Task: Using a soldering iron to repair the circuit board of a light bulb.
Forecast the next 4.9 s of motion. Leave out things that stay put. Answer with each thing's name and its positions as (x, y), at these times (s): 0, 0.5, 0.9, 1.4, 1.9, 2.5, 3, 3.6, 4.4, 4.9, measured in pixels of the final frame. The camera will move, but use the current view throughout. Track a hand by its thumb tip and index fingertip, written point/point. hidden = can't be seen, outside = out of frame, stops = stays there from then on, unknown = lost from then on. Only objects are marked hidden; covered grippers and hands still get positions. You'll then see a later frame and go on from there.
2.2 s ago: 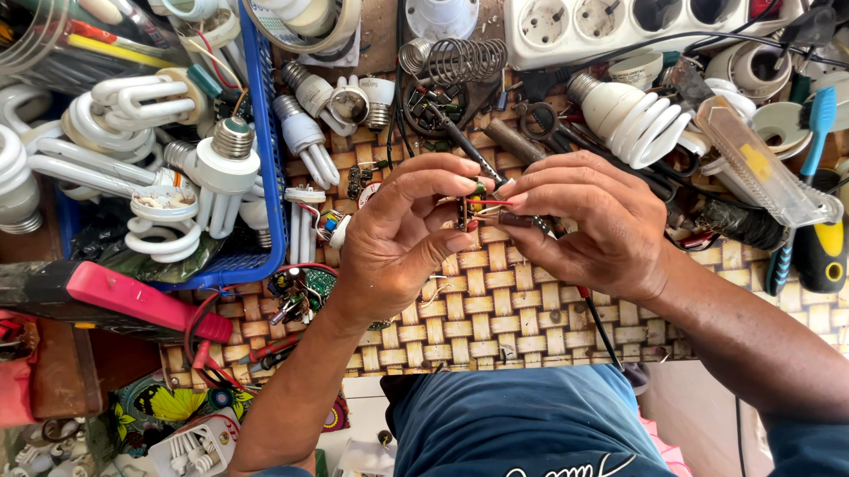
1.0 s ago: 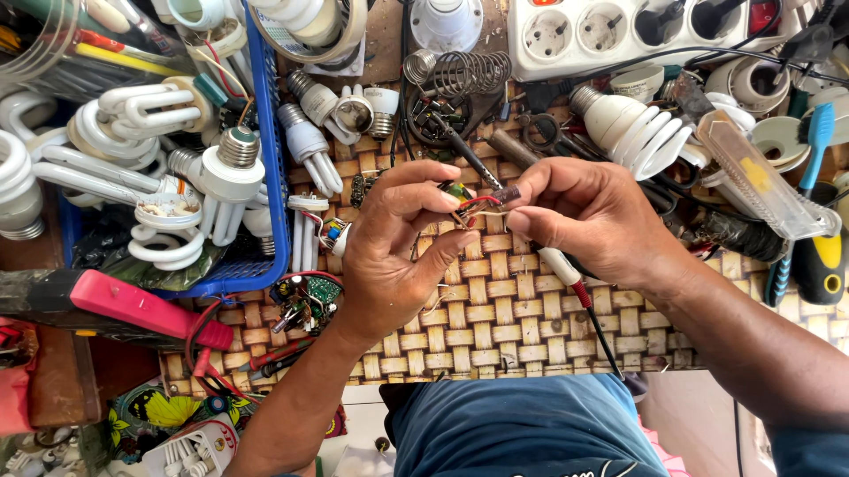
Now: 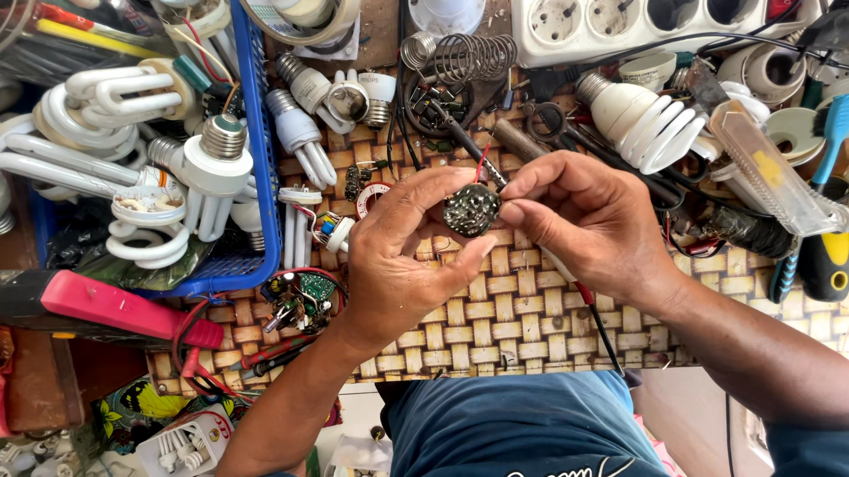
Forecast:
small round green circuit board: (471, 211) (482, 216) (464, 206) (431, 197) (441, 214) (390, 167) (386, 168) (386, 178) (400, 180) (404, 184)
soldering iron with white collar: (525, 215) (525, 215) (525, 215) (515, 196) (527, 199) (580, 190) (582, 185) (573, 194) (572, 195) (579, 197)
left hand: (488, 240)/(466, 181) (495, 256)/(471, 187) (485, 244)/(448, 185) (447, 212)/(419, 189) (440, 244)/(428, 248) (401, 194)/(373, 142) (363, 172)/(388, 130) (358, 170)/(400, 150) (380, 170)/(412, 161) (384, 171)/(417, 169)
right hand: (507, 211)/(511, 201) (520, 205)/(514, 196) (523, 190)/(528, 180) (511, 220)/(561, 220) (536, 232)/(555, 209) (588, 217)/(625, 176) (582, 214)/(618, 174) (574, 219)/(610, 180) (567, 225)/(611, 181) (573, 230)/(618, 185)

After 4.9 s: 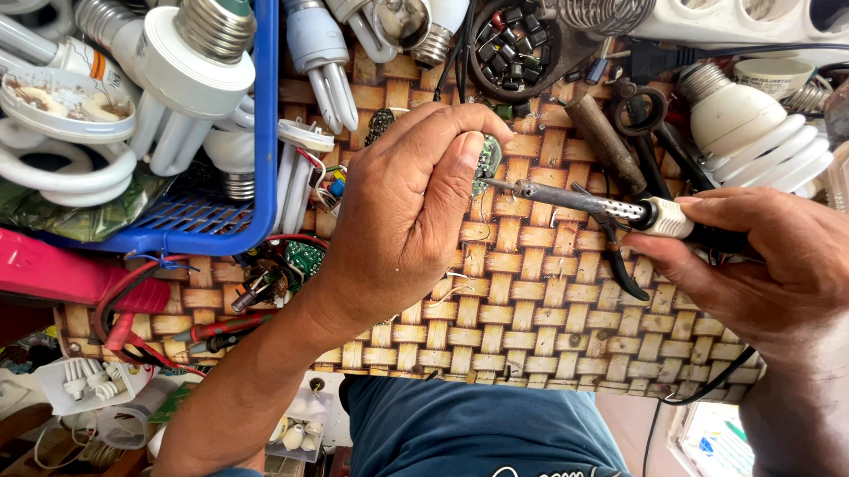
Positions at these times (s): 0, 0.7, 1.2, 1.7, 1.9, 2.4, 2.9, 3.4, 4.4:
small round green circuit board: (486, 162) (488, 166) (492, 168) (496, 160) (485, 136) (477, 134) (481, 132) stops
soldering iron with white collar: (667, 217) (672, 222) (671, 215) (682, 212) (704, 213) (656, 209) (654, 206) (659, 201) (678, 203)
left hand: (468, 138)/(503, 142) (471, 146)/(505, 149) (478, 149)/(507, 149) (481, 139)/(513, 133) (478, 134)/(496, 98) (473, 154)/(462, 100) (477, 153)/(467, 106) (480, 154)/(471, 110) (484, 155)/(473, 98)
right hand: (631, 249)/(704, 210) (636, 245)/(708, 211) (631, 240)/(708, 209) (646, 240)/(722, 205) (673, 248)/(748, 197) (641, 231)/(687, 202) (636, 223)/(682, 200) (635, 224)/(700, 196) (646, 230)/(721, 201)

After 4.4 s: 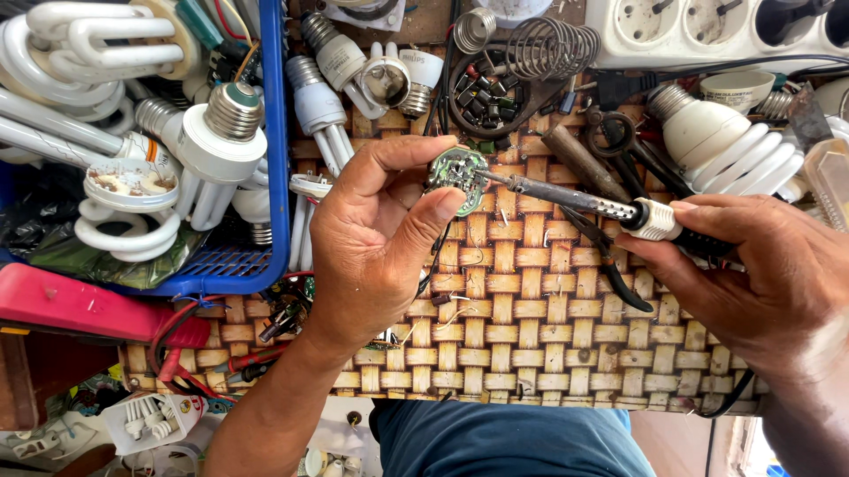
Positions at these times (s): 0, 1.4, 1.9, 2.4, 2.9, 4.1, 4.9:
soldering iron with white collar: (654, 220) (658, 217) (660, 217) (657, 222) (656, 222) (681, 214) (679, 209)
left hand: (455, 198)/(442, 151) (457, 202)/(445, 152) (455, 200)/(449, 152) (451, 198)/(449, 152) (447, 193)/(452, 148) (438, 185)/(452, 138) (483, 215)/(444, 139)
right hand: (630, 247)/(693, 215) (630, 230)/(697, 208) (626, 236)/(700, 210) (630, 242)/(698, 217) (627, 247)/(697, 217) (654, 247)/(723, 203) (652, 241)/(723, 198)

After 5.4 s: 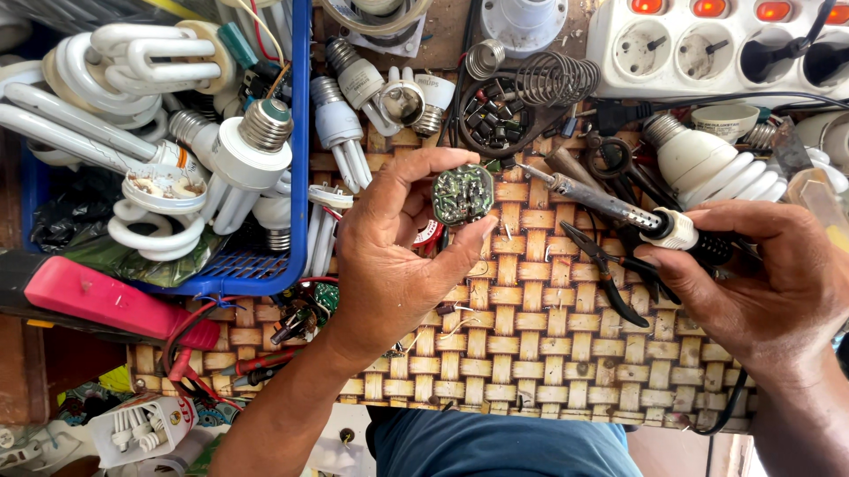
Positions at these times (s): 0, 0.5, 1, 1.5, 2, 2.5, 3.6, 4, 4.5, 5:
small round green circuit board: (463, 195) (464, 200) (463, 194) (465, 201) (475, 209) (474, 206) stops
soldering iron with white collar: (673, 229) (672, 233) (670, 234) (662, 242) (673, 257) (664, 241) stops
left hand: (491, 223)/(464, 165) (479, 206)/(464, 167) (474, 213)/(454, 163) (480, 217)/(465, 178) (481, 224)/(471, 216) (487, 223)/(472, 170) (485, 222)/(469, 162) (482, 223)/(474, 159) (485, 229)/(477, 158) (489, 232)/(483, 163)
right hand: (650, 258)/(708, 219) (652, 264)/(709, 223) (649, 265)/(707, 222) (641, 268)/(699, 228) (650, 281)/(706, 240) (646, 266)/(703, 226) (633, 263)/(692, 230) (629, 258)/(696, 237) (627, 253)/(698, 236) (636, 257)/(702, 232)

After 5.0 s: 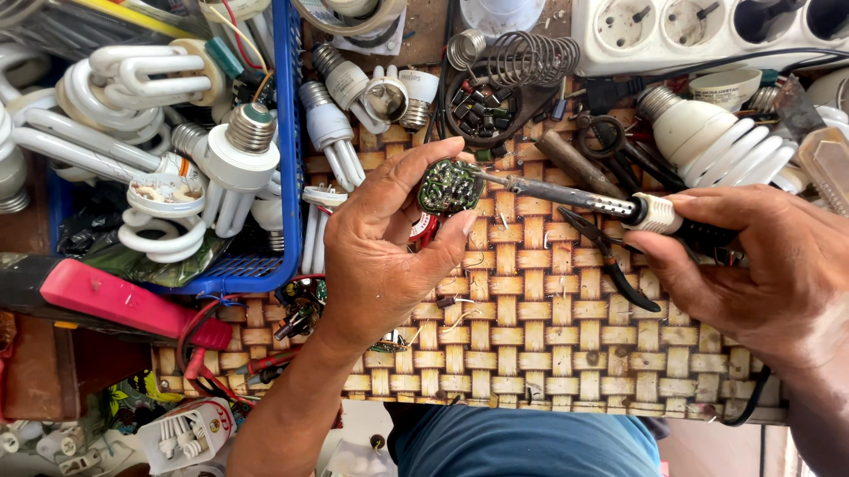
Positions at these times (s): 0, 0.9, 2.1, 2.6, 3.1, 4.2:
small round green circuit board: (450, 187) (447, 189) (449, 190) (449, 189) (456, 198) (467, 204)
soldering iron with white collar: (653, 215) (657, 214) (652, 211) (653, 211) (704, 197) (702, 196)
left hand: (469, 217)/(455, 147) (467, 218)/(450, 148) (473, 223)/(449, 155) (470, 222)/(450, 153) (477, 232)/(460, 170) (485, 247)/(465, 169)
right hand: (632, 236)/(698, 203) (634, 239)/(701, 203) (620, 235)/(695, 208) (616, 240)/(694, 209) (674, 223)/(759, 193) (678, 228)/(754, 187)

